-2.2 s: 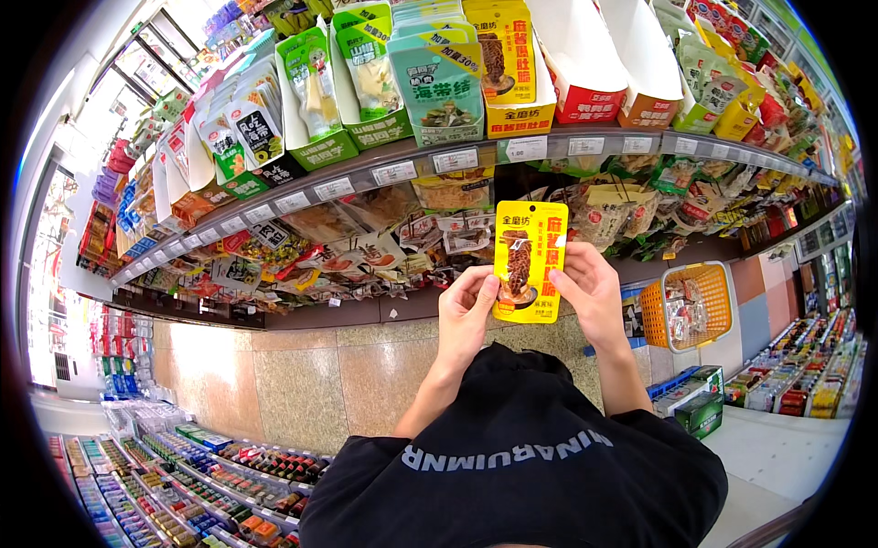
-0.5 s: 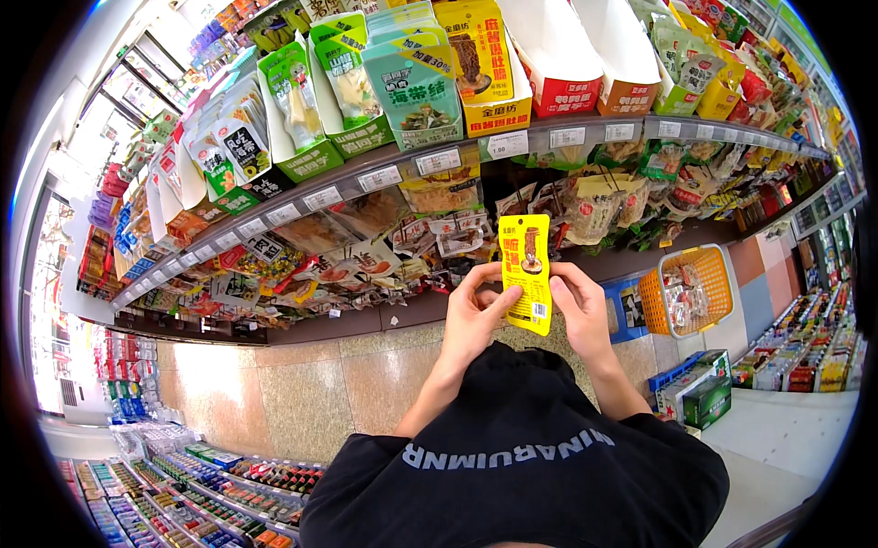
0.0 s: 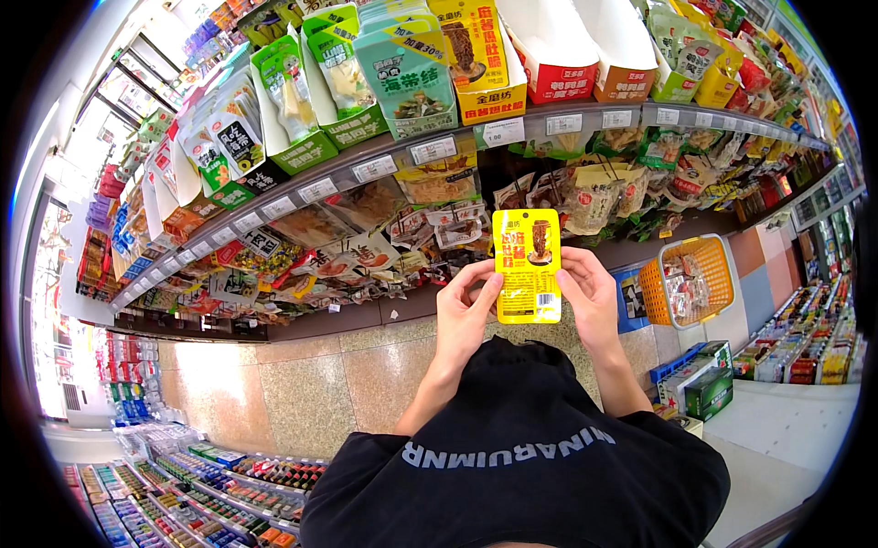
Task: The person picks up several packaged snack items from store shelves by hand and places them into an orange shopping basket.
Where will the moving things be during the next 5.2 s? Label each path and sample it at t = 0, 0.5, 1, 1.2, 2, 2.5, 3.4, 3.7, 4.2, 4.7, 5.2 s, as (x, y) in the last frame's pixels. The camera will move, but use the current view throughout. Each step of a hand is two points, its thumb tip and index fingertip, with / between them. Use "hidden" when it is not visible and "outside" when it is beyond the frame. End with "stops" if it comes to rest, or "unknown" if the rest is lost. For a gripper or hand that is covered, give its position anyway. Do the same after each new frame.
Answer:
yellow snack packet: (528, 267) (535, 269) (566, 277) (589, 284) (638, 333) (645, 333) (691, 266) stops
left hand: (498, 276)/(499, 263) (509, 277)/(513, 264) (562, 276)/(566, 267) (601, 280)/(605, 275) (692, 342)/(688, 329) (702, 333)/(703, 321) (739, 268)/(741, 258) (740, 275)/(740, 264) (729, 309)/(732, 291) (701, 301)/(695, 270) (607, 280)/(592, 251)
right hand: (559, 272)/(556, 253) (575, 275)/(576, 249) (622, 288)/(632, 262) (655, 298)/(667, 276) (702, 357)/(699, 345) (708, 359)/(709, 349) (737, 304)/(740, 300) (749, 316)/(753, 305) (744, 353)/(750, 333) (733, 332)/(733, 313) (677, 247)/(672, 223)

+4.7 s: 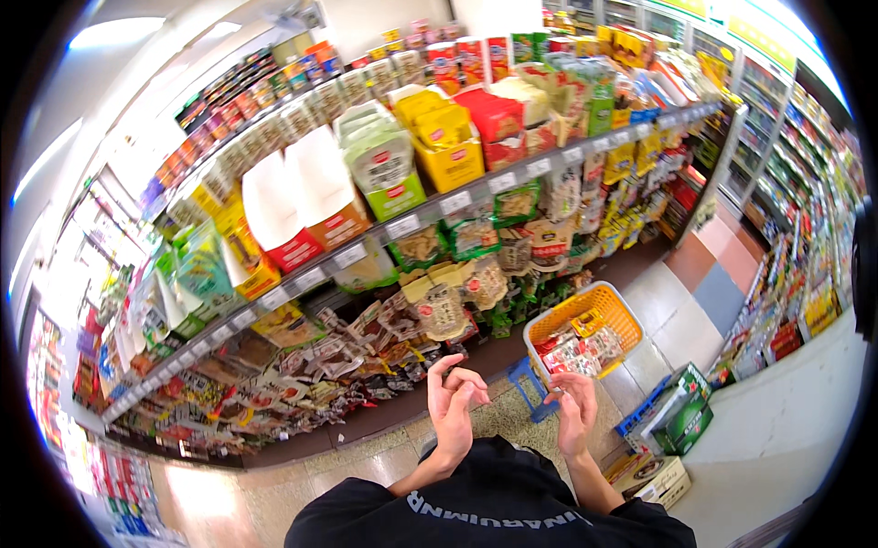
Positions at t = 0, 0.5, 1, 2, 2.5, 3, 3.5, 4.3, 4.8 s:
yellow snack packet: (240, 242) (240, 242) (240, 242) (235, 240) (287, 330) (328, 360) (374, 374) (456, 414) (461, 419)
left hand: (469, 385)/(457, 357) (348, 388)/(336, 368) (303, 378)/(296, 361) (294, 381)/(291, 365) (291, 377)/(300, 362) (316, 380)/(323, 378) (351, 395)/(356, 388) (434, 438)/(445, 424) (456, 439)/(456, 415)
right hand: (565, 396)/(565, 374) (406, 346)/(398, 328) (255, 254)/(250, 241) (247, 212)/(239, 198) (294, 292)/(290, 270) (343, 352)/(356, 315) (394, 378)/(397, 348) (473, 420)/(473, 395) (475, 437)/(465, 407)

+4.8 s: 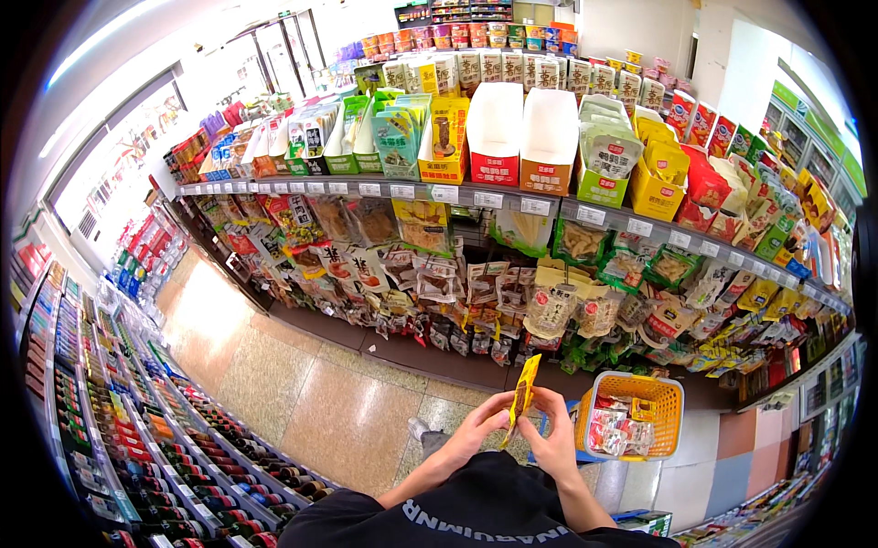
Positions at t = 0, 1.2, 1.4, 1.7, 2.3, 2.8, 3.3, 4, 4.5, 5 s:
yellow snack packet: (521, 399) (541, 404) (541, 403) (538, 404) (540, 405) (534, 418) (547, 438) (617, 418) stops
left hand: (506, 411)/(518, 393) (520, 400)/(526, 393) (519, 399)/(525, 393) (516, 399)/(523, 394) (526, 402)/(533, 391) (532, 415)/(534, 397) (560, 427)/(563, 409) (586, 429)/(592, 416) (528, 384)/(534, 375) (428, 341)/(438, 328)
right hand: (521, 421)/(534, 391) (574, 415)/(581, 400) (573, 415)/(581, 400) (571, 415)/(579, 400) (562, 419)/(575, 401) (557, 425)/(553, 416) (576, 453)/(578, 444) (607, 454)/(611, 442) (572, 417)/(590, 391) (489, 273)/(488, 239)

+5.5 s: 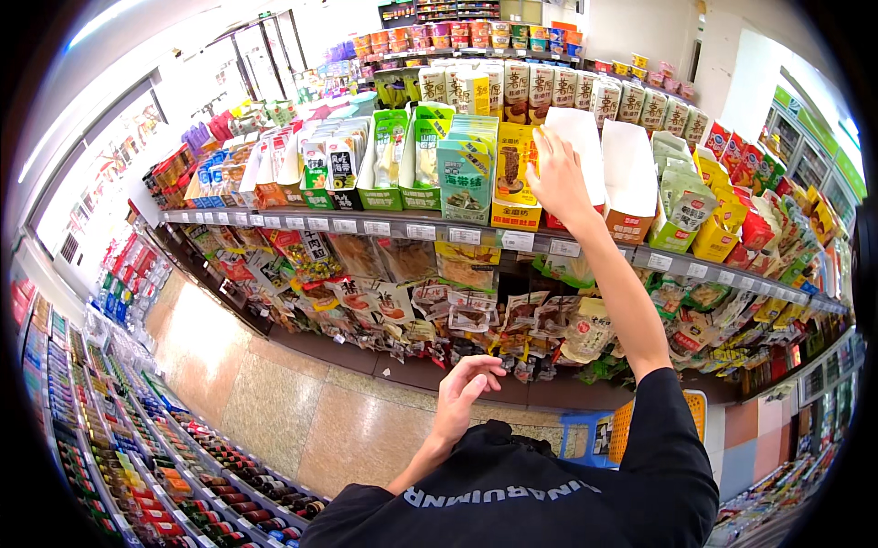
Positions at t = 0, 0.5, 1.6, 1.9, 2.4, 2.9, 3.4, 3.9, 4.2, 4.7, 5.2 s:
yellow snack packet: (516, 162) (519, 161) (546, 211) (502, 346) (512, 363) (555, 385) (598, 419) (622, 452) (630, 460) (633, 464) (640, 453)
left hand: (483, 376)/(496, 361) (465, 354)/(479, 345) (467, 359)/(481, 355) (471, 366)/(482, 356) (492, 365)/(498, 362) (533, 384)/(539, 383) (592, 425)/(589, 422) (617, 456)/(617, 447) (631, 460)/(630, 451) (635, 463)/(636, 455) (627, 449)/(633, 449)
right hand: (533, 162)/(539, 131) (533, 160)/(537, 132) (581, 172)/(579, 176) (522, 308)/(520, 309) (530, 377)/(540, 361) (568, 400)/(581, 383) (606, 431)/(616, 413) (630, 461)/(640, 443) (639, 465)/(640, 453) (643, 467)/(644, 455) (659, 459)/(653, 451)

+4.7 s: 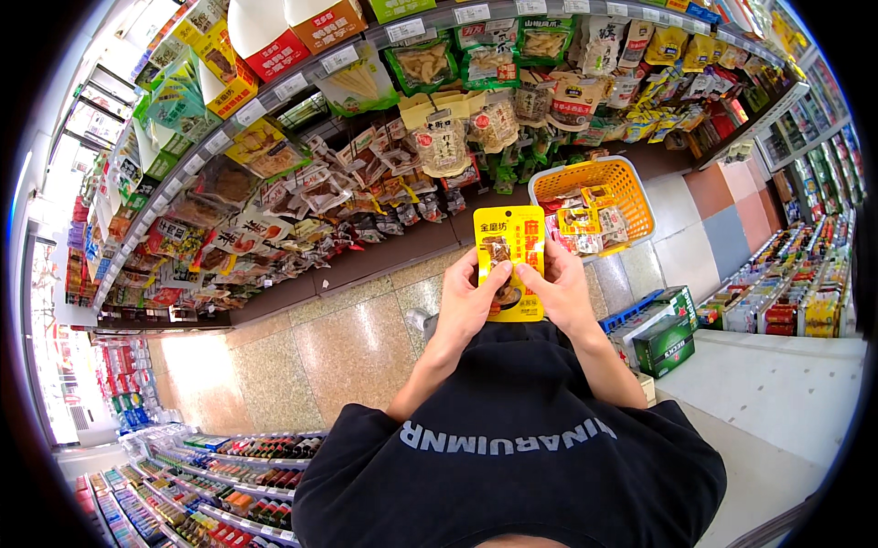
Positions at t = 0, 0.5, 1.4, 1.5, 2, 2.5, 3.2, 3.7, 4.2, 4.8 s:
yellow snack packet: (509, 264) (507, 248) (507, 248) (516, 247) (518, 251) (502, 242) (496, 242) (485, 237) (503, 263) (580, 215)
left hand: (507, 262)/(509, 252) (480, 249)/(495, 246) (514, 258)/(519, 244) (515, 258)/(516, 246) (515, 253)/(515, 248) (486, 250)/(489, 246) (450, 263)/(458, 255) (465, 265)/(464, 243) (490, 261)/(490, 252) (515, 233)/(520, 220)
right hand: (519, 264)/(516, 248) (540, 248)/(528, 240) (531, 256)/(524, 244) (540, 252)/(529, 245) (534, 256)/(530, 238) (519, 252)/(520, 232) (506, 252)/(515, 220) (484, 275)/(480, 246) (533, 271)/(527, 257) (595, 255)/(590, 244)

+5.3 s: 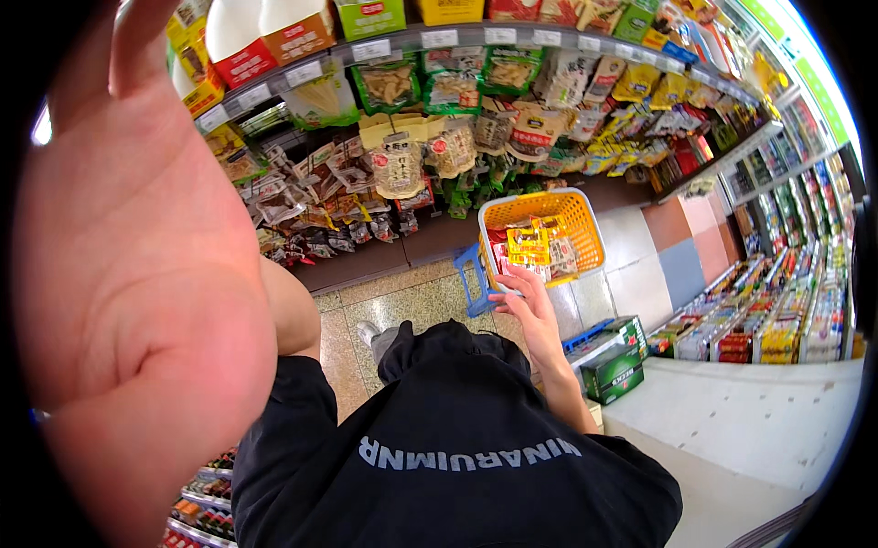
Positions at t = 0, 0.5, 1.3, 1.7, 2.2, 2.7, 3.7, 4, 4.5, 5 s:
yellow snack packet: (192, 58) (192, 58) (192, 58) (192, 58) (192, 58) (187, 55) (169, 193) (224, 248) (198, 251) (200, 254)
right hand: (508, 295)/(510, 266) (472, 280)/(470, 252) (313, 208)/(305, 183) (209, 82)/(207, 71) (211, 37)/(205, 16) (202, 42)/(194, 26) (175, 158)/(171, 154) (208, 215)/(208, 198) (219, 260)/(218, 238) (216, 263)/(212, 234)

